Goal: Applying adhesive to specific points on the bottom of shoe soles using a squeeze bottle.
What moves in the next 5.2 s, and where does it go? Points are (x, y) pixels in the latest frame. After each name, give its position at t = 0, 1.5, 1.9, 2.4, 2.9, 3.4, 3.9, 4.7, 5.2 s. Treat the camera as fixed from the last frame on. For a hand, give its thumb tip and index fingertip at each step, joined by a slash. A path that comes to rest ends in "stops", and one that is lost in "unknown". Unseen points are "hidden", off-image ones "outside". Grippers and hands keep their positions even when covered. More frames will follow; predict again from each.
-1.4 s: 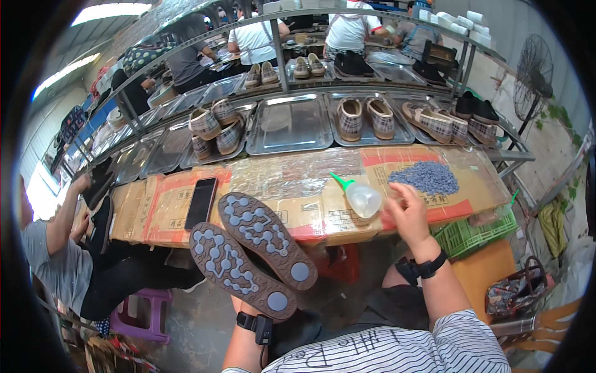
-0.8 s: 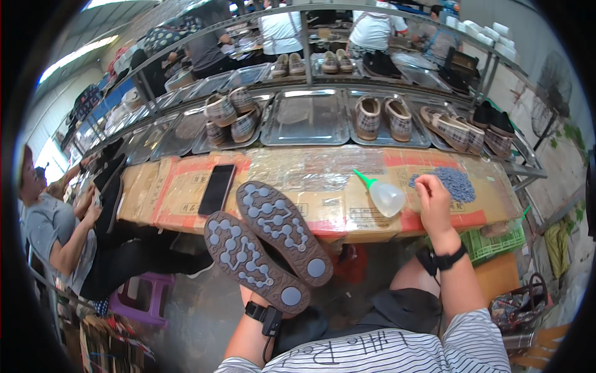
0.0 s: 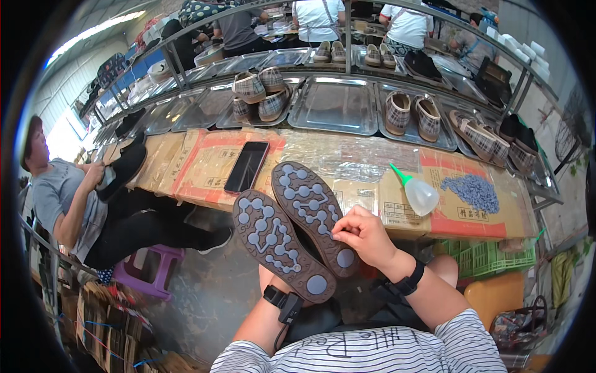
pair of black shoes with brown and blue soles: (298, 233) (297, 232) (297, 229) (300, 227) (302, 230) (300, 232) (296, 232) (302, 93) (302, 93)
left hand: (275, 240)/(285, 233) (287, 237)/(296, 229) (283, 244)/(291, 235) (276, 243)/(286, 236) (280, 242)/(292, 233) (285, 231)/(298, 221) (288, 221)/(303, 210) (278, 83)/(278, 80) (333, 189)/(335, 188)
right hand: (337, 235)/(338, 233) (447, 191)/(447, 190) (313, 266)/(310, 264) (305, 268)/(301, 263) (339, 264)/(327, 253) (347, 253)/(337, 238) (405, 231)/(398, 225) (459, 204)/(457, 198) (496, 144)/(501, 133)

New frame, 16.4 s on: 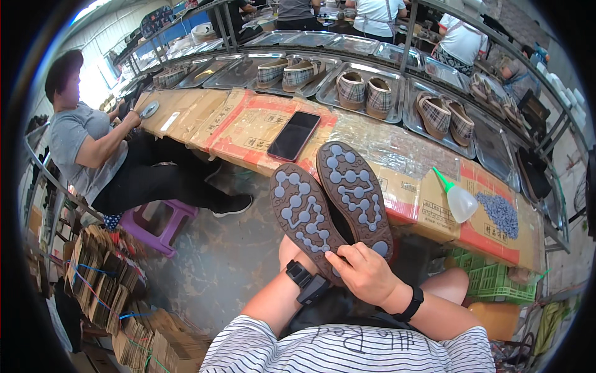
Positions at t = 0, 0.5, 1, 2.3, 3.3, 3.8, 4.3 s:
pair of black shoes with brown and blue soles: hidden hidden (318, 197) (458, 130) stops
pair of black shoes with brown and blue soles: (533, 173) (533, 173) (533, 173) (533, 173) (521, 159) (531, 155) (530, 129)
right hand: (346, 268)/(332, 253) (357, 271)/(344, 259) (499, 223)/(502, 214) (491, 219)/(489, 226) (525, 185)/(530, 172) (534, 142)/(537, 146) (561, 123)/(551, 116)

